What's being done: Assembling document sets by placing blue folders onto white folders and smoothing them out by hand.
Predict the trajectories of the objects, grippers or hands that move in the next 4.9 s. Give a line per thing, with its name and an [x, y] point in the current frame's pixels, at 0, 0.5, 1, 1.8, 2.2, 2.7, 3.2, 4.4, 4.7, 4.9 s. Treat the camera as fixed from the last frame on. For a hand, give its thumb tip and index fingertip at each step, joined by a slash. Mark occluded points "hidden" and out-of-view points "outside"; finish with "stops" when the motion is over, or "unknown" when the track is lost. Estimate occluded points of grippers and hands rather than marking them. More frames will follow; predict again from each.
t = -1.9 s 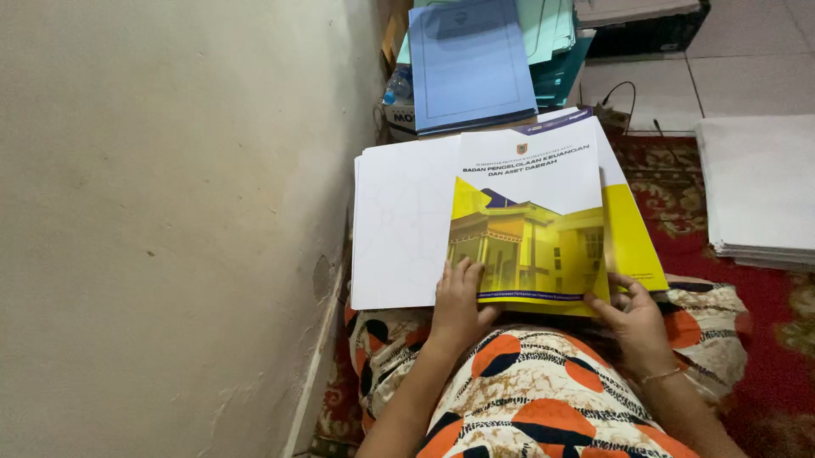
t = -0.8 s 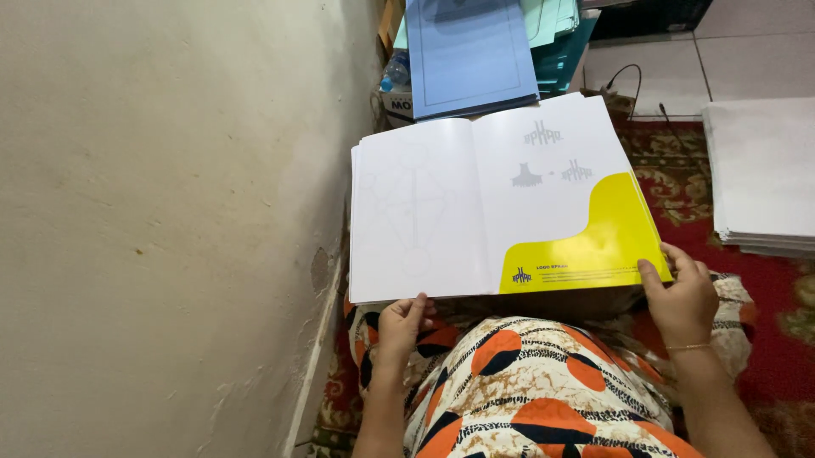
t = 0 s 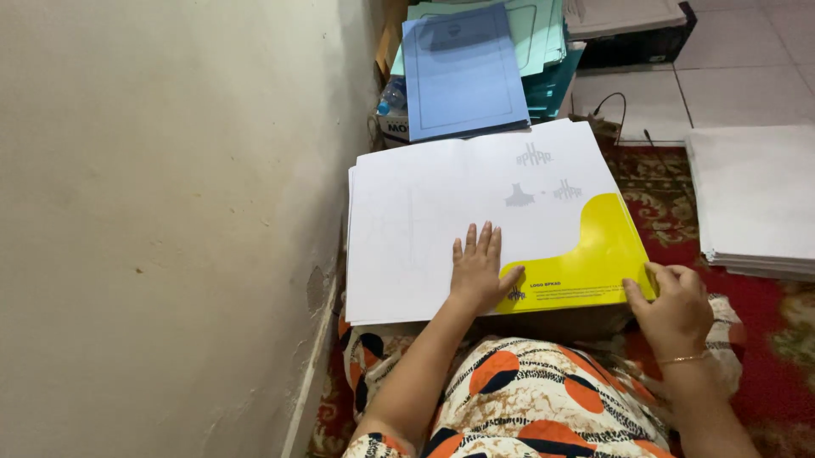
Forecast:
left hand: [523, 266]/[498, 228] [524, 268]/[499, 231] [524, 267]/[498, 230] [499, 251]/[496, 232] [506, 247]/[498, 231] [506, 248]/[498, 232] [510, 248]/[497, 233] [503, 255]/[478, 223] [492, 246]/[478, 227] [494, 245]/[478, 229]
right hand: [629, 284]/[650, 264] [578, 219]/[609, 193] [591, 243]/[624, 216] [482, 316]/[486, 275] [556, 275]/[590, 243] [529, 324]/[519, 283] [574, 214]/[598, 191] [577, 267]/[619, 239] [492, 310]/[490, 273] [523, 295]/[528, 259]

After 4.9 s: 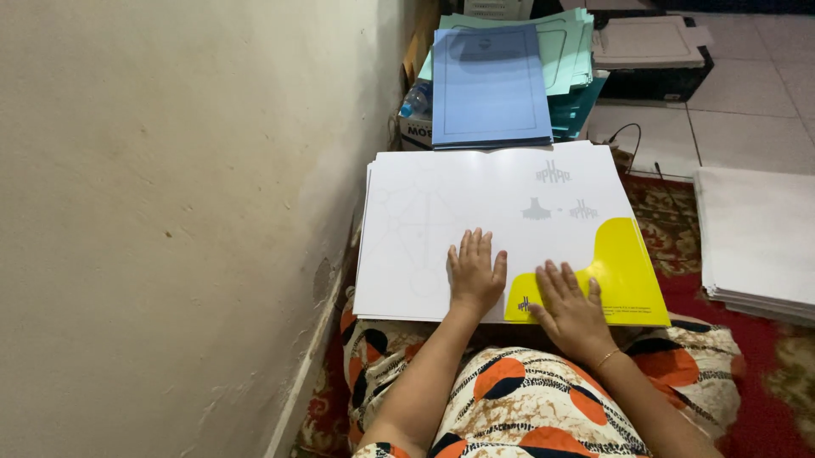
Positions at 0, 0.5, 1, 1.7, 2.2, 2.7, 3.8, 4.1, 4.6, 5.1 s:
left hand: [506, 253]/[490, 236] [510, 254]/[491, 237] [519, 264]/[496, 233] [521, 265]/[493, 231] [520, 265]/[492, 230] [506, 254]/[495, 240] [509, 255]/[494, 241] [509, 255]/[494, 242] [511, 259]/[493, 240] [516, 261]/[492, 230]
right hand: [528, 305]/[536, 271] [495, 313]/[491, 279] [594, 278]/[623, 253] [602, 286]/[635, 262] [595, 245]/[624, 224] [488, 322]/[492, 280] [569, 306]/[582, 275] [585, 235]/[610, 217] [603, 306]/[627, 274] [589, 236]/[616, 214]

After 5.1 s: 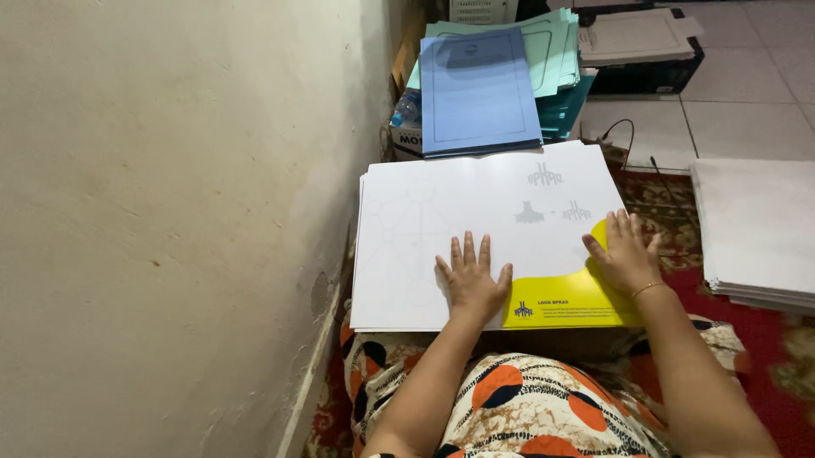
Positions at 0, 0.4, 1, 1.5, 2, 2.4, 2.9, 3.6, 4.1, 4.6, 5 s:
right hand: [584, 235]/[611, 211] [542, 294]/[575, 268] [571, 289]/[606, 266] [536, 302]/[553, 269] [509, 320]/[508, 283] [593, 265]/[620, 241] [603, 294]/[634, 266] [596, 257]/[623, 235] [489, 316]/[498, 276] [531, 286]/[555, 258] [532, 311]/[531, 276]

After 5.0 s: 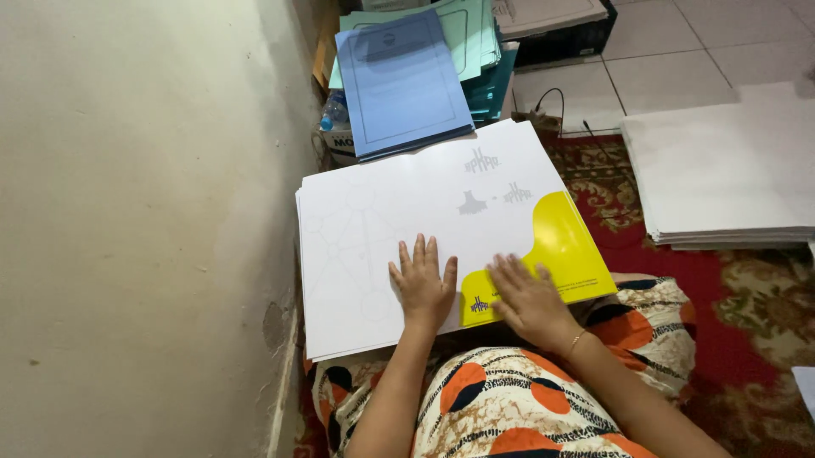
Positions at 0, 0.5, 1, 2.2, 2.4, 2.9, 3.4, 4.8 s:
right hand: [491, 304]/[485, 268] [527, 208]/[551, 181] [543, 254]/[573, 226] [467, 313]/[462, 275] [533, 276]/[556, 243] [473, 318]/[462, 284] [534, 233]/[559, 205] [534, 262]/[564, 236]

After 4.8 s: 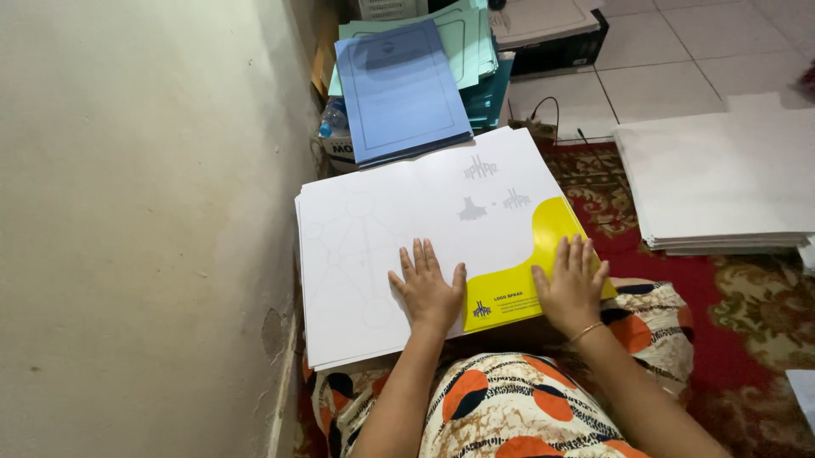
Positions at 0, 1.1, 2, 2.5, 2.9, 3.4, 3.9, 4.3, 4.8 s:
left hand: [462, 263]/[428, 244] [456, 263]/[427, 245] [484, 279]/[455, 244] [477, 242]/[433, 218] [463, 208]/[431, 180] [461, 274]/[439, 234] [467, 221]/[434, 199] [383, 331]/[338, 310] [488, 321]/[459, 277]
right hand: [533, 266]/[562, 241] [459, 326]/[454, 287] [501, 300]/[507, 263] [536, 257]/[560, 224] stops

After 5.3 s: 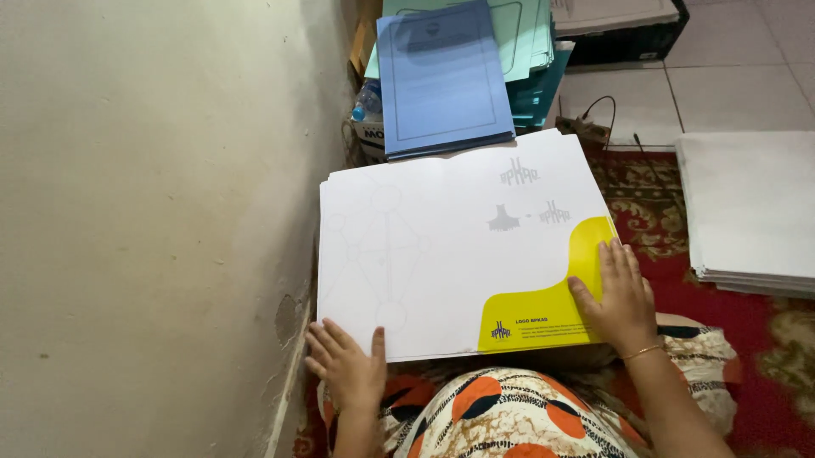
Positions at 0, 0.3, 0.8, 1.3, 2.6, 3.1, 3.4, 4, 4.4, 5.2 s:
left hand: [381, 327]/[321, 320] [501, 299]/[457, 263] [506, 236]/[470, 203] [498, 293]/[475, 251] [466, 328]/[410, 296] [388, 317]/[346, 300] [416, 320]/[364, 303] [379, 319]/[325, 309] [503, 270]/[466, 231] [495, 344]/[484, 287]

